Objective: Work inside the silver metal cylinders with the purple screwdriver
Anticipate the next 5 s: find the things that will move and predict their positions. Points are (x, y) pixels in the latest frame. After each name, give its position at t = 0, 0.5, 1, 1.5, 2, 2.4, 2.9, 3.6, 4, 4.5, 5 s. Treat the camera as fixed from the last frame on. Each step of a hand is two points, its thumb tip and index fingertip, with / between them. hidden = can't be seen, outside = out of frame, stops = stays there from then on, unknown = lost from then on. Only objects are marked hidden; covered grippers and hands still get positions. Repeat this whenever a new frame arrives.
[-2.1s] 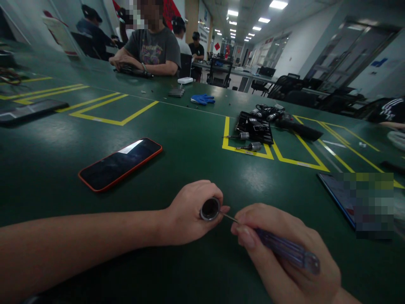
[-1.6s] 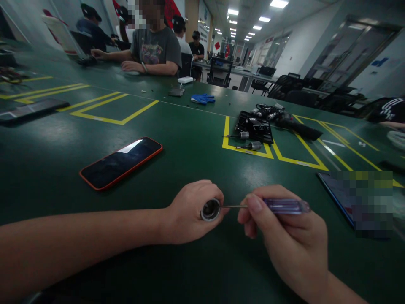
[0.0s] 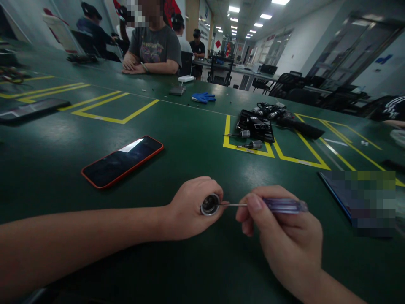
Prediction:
purple screwdriver: (267, 205) (268, 203) (267, 218) (269, 216) (268, 209) (265, 196) (267, 213) (264, 196) (266, 207) (270, 202) (261, 192)
right hand: (249, 202)/(245, 213) (250, 198)/(247, 208) (246, 215)/(242, 217) (246, 214)/(243, 216) (248, 205)/(244, 215) (252, 190)/(248, 195) (245, 211)/(241, 211) (253, 190)/(249, 197) (248, 205)/(244, 210) (251, 197)/(246, 204) (251, 185)/(248, 191)

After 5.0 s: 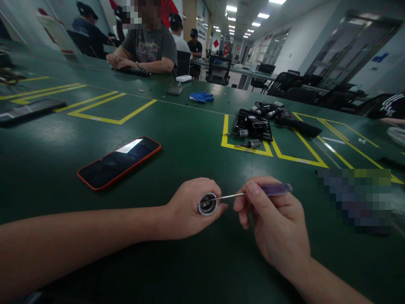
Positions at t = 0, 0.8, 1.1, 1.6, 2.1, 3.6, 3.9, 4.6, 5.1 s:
silver metal cylinder: (208, 203) (206, 202) (206, 200) (205, 199) stops
purple screwdriver: (258, 192) (261, 199) (268, 226) (262, 210) (259, 203) (265, 228) (260, 227) (260, 229) (253, 242)
right hand: (248, 185)/(245, 191) (243, 192)/(246, 199) (238, 213)/(245, 221) (236, 199)/(241, 208) (239, 193)/(243, 201) (241, 219)/(240, 228) (235, 221)/(234, 226) (237, 223)/(236, 229) (229, 232)/(227, 239)

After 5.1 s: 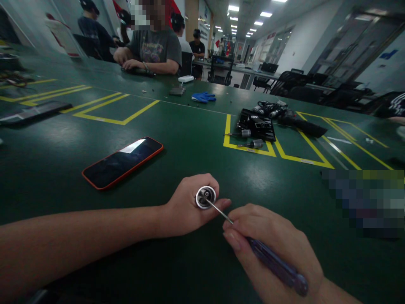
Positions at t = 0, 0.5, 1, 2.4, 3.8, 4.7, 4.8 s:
purple screwdriver: (256, 246) (259, 240) (262, 238) (275, 232) (265, 205) (269, 225) (271, 226)
right hand: (232, 234)/(229, 242) (236, 234)/(235, 239) (236, 229)/(233, 233) (246, 220)/(250, 229) (245, 196)/(248, 208) (242, 215)/(247, 229) (245, 215)/(248, 230)

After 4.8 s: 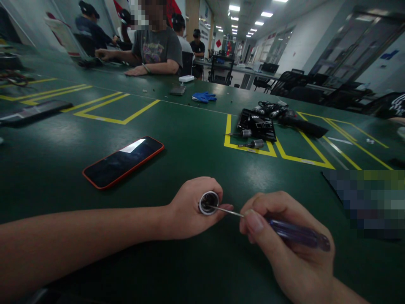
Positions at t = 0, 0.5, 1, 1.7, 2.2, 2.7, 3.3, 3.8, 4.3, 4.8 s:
purple screwdriver: (273, 226) (267, 222) (269, 227) (270, 214) (266, 206) (267, 211) (266, 212) (267, 216) (267, 227) (275, 229)
right hand: (247, 215)/(249, 230) (243, 212)/(246, 226) (242, 214)/(245, 228) (249, 204)/(251, 215) (247, 196)/(250, 209) (244, 201)/(246, 213) (244, 202)/(245, 216) (246, 210)/(246, 221) (242, 218)/(245, 233) (249, 216)/(249, 231)

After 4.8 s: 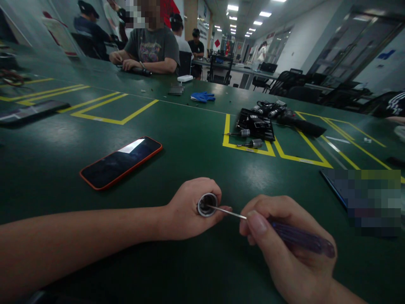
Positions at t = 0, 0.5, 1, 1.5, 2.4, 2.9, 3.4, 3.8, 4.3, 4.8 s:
purple screwdriver: (275, 229) (265, 208) (266, 215) (264, 204) (264, 212) (266, 205) (264, 202) (268, 205) (265, 202) (274, 213)
right hand: (248, 217)/(248, 231) (247, 198)/(247, 212) (244, 205)/(245, 219) (247, 193)/(248, 206) (243, 203)/(245, 214) (250, 196)/(251, 208) (246, 190)/(247, 205) (252, 194)/(252, 207) (245, 190)/(248, 204) (255, 201)/(253, 213)

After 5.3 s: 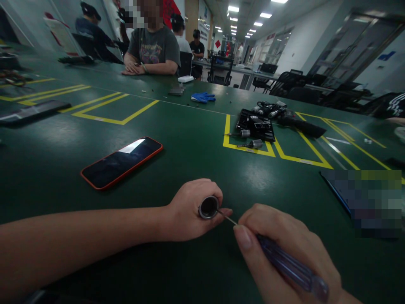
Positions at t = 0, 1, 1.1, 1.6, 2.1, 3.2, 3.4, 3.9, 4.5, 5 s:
silver metal cylinder: (209, 208) (208, 206) (208, 206) (207, 206) (207, 204) (208, 205) (208, 205) (207, 205) (207, 205) (199, 206)
purple screwdriver: (271, 251) (269, 212) (269, 212) (268, 212) (267, 222) (280, 238) (279, 238) (277, 231) (272, 227) (243, 177)
left hand: (229, 211)/(216, 210) (228, 211)/(217, 209) (227, 211)/(216, 209) (226, 210)/(215, 208) (228, 210)/(216, 209) (229, 211)/(215, 209) (227, 211)/(216, 209) (229, 211)/(215, 209) (229, 212)/(215, 209) (229, 220)/(216, 210)
right hand: (240, 228)/(241, 249) (248, 200)/(248, 216) (248, 200)/(248, 217) (249, 203)/(248, 216) (241, 217)/(243, 226) (245, 223)/(248, 240) (248, 226)/(252, 240) (247, 220)/(253, 236) (244, 220)/(246, 230) (206, 186)/(218, 192)

